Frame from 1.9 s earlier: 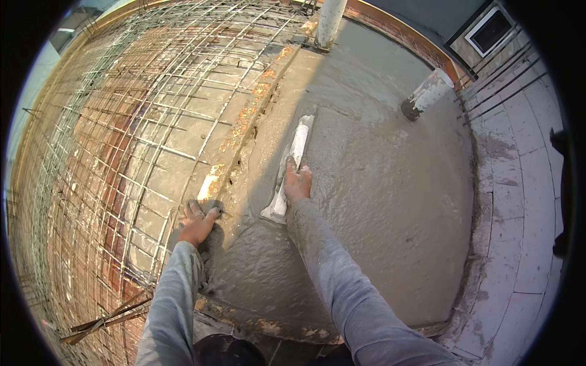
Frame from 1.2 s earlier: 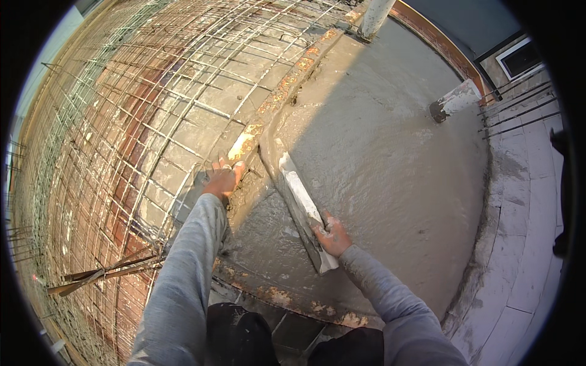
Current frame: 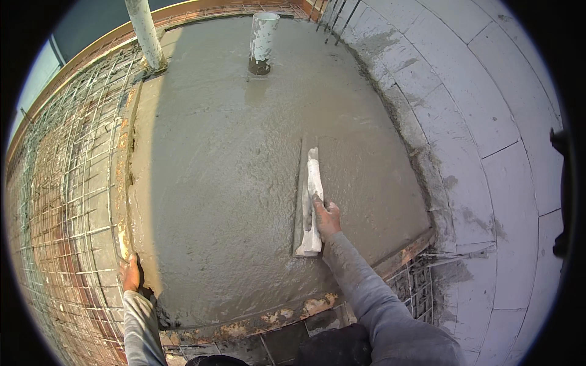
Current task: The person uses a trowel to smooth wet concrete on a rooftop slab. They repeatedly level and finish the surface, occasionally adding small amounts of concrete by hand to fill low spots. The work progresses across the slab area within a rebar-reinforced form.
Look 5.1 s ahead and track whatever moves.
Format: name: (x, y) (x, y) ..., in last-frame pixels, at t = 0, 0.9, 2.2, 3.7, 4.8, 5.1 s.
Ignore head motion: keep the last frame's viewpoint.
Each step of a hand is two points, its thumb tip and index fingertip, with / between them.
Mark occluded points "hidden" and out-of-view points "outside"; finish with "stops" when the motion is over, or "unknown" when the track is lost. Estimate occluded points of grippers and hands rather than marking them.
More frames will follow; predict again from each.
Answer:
long concrete trowel with white handle: (310, 197) (245, 130) (197, 109) (167, 137) (158, 169) (266, 134)
left hand: (130, 255)/(121, 259) (141, 242)/(119, 247) (150, 248)/(123, 248) (151, 245)/(123, 246) (147, 240)/(125, 243) (142, 240)/(125, 246)
right hand: (316, 200)/(325, 201) (249, 127)/(265, 126) (193, 99)/(203, 104) (168, 134)/(180, 127) (156, 169)/(163, 162) (267, 129)/(283, 133)

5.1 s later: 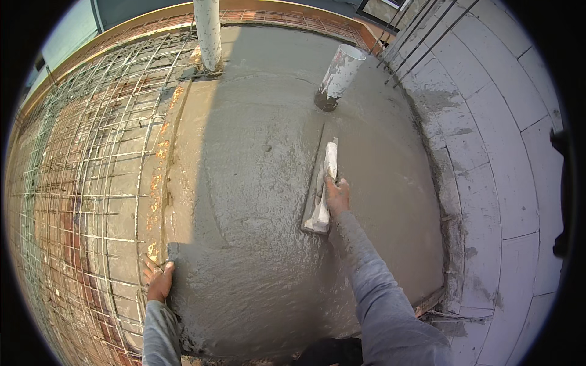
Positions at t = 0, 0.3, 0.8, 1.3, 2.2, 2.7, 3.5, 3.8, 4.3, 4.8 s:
long concrete trowel with white handle: (324, 179) (374, 170) (352, 160) (342, 202) (249, 220) (282, 245) (394, 270) (395, 299) (393, 271) (268, 314)
right hand: (329, 176)/(339, 180) (381, 157)/(380, 162) (358, 154)/(362, 156) (346, 202)/(348, 197) (256, 237)/(257, 218) (292, 270)/(297, 247) (395, 275)/(400, 275) (402, 295)/(401, 300) (403, 268)/(404, 273) (292, 319)/(281, 304)

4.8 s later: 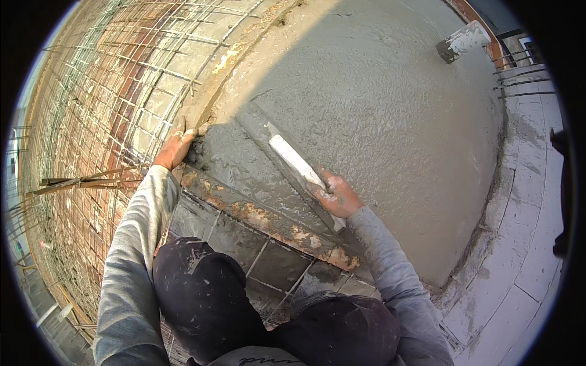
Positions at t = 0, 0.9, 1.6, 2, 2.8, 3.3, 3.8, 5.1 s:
long concrete trowel with white handle: (300, 171) (391, 228) (278, 187) (280, 159) (255, 153) (267, 158) (294, 147) (261, 179)
left hand: (193, 133)/(184, 122) (182, 165)/(166, 147) (197, 192)/(180, 156) (216, 177)/(196, 147) (217, 171)/(200, 148) (211, 159)/(195, 137) (239, 162)/(235, 139) (206, 177)/(195, 160)
right hand: (319, 191)/(319, 169) (407, 251)/(410, 231) (299, 205)/(291, 176) (305, 176)/(294, 147) (284, 168)/(263, 134) (299, 182)/(284, 148) (322, 175)/(314, 142) (299, 205)/(275, 174)

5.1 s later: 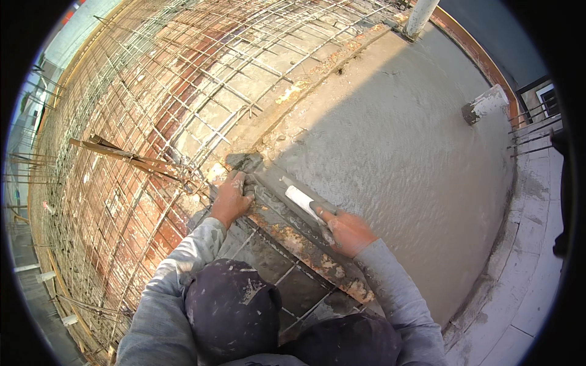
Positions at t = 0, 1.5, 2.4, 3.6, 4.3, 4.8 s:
long concrete trowel with white handle: (306, 207) (322, 184) (323, 168) (332, 164) (307, 194) (300, 212)
left hand: (250, 195)/(243, 177) (235, 189)/(232, 180) (232, 189)/(230, 181) (233, 193)/(231, 186) (233, 189)/(231, 181) (233, 187)/(231, 180)
right hand: (334, 236)/(319, 205) (338, 201)/(337, 169) (344, 195)/(337, 162) (341, 179)/(350, 156) (322, 216)/(327, 189) (320, 229)/(317, 204)

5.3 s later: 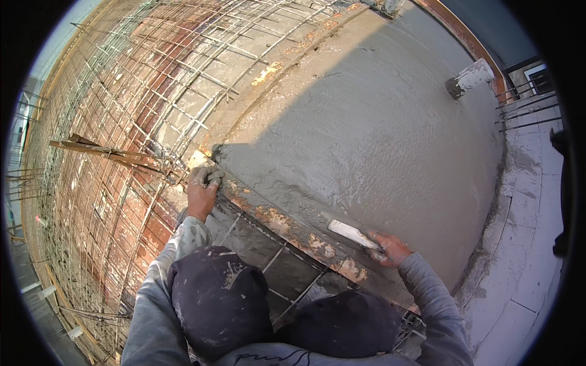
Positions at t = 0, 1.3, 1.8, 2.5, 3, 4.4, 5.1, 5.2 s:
long concrete trowel with white handle: (357, 239) (384, 181) (428, 215) (346, 66) (349, 91) (355, 225) (379, 204) (373, 211)
left hand: (216, 179)/(214, 170) (191, 142)/(183, 128) (262, 95)/(237, 83) (270, 103)/(244, 86) (270, 102)/(244, 87) (238, 120)/(223, 105) (179, 206)/(173, 186) (163, 233)/(157, 206)
right hand: (372, 254)/(368, 229) (400, 202)/(404, 182) (441, 211)/(435, 215) (343, 65)/(353, 66) (344, 102)/(353, 93) (365, 249)/(364, 225) (387, 239)/(395, 222) (383, 254)/(393, 229)

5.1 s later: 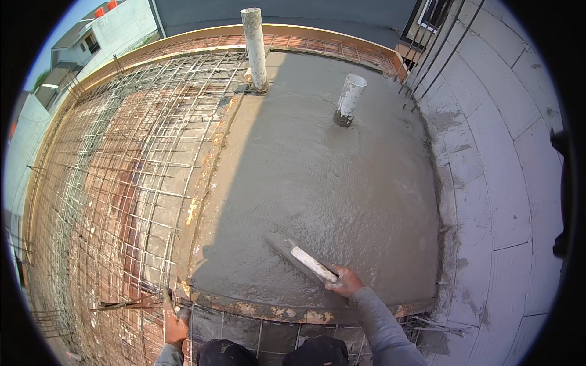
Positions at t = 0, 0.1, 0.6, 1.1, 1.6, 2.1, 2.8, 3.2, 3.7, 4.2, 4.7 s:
long concrete trowel with white handle: (311, 264) (297, 278) (447, 340) (265, 166) (83, 201) (148, 117) outside outside (274, 63) (319, 113) (321, 80)
left hand: (182, 321)/(172, 309) (177, 340)/(167, 326) outside (49, 248)/(49, 248) (55, 186)/(60, 191) (88, 69)/(91, 73) (173, 9)/(177, 13) (221, 0)/(227, 1) (241, 29)/(247, 27) (251, 28)/(255, 30) (255, 28)/(257, 30)
right hand: (330, 285)/(333, 267) (319, 302)/(321, 281) (444, 352)/(453, 331) (258, 215)/(320, 181) (50, 206)/(96, 228) (125, 121)/(148, 133) outside outside (272, 60)/(270, 68) (318, 109)/(314, 120) (318, 78)/(323, 89)

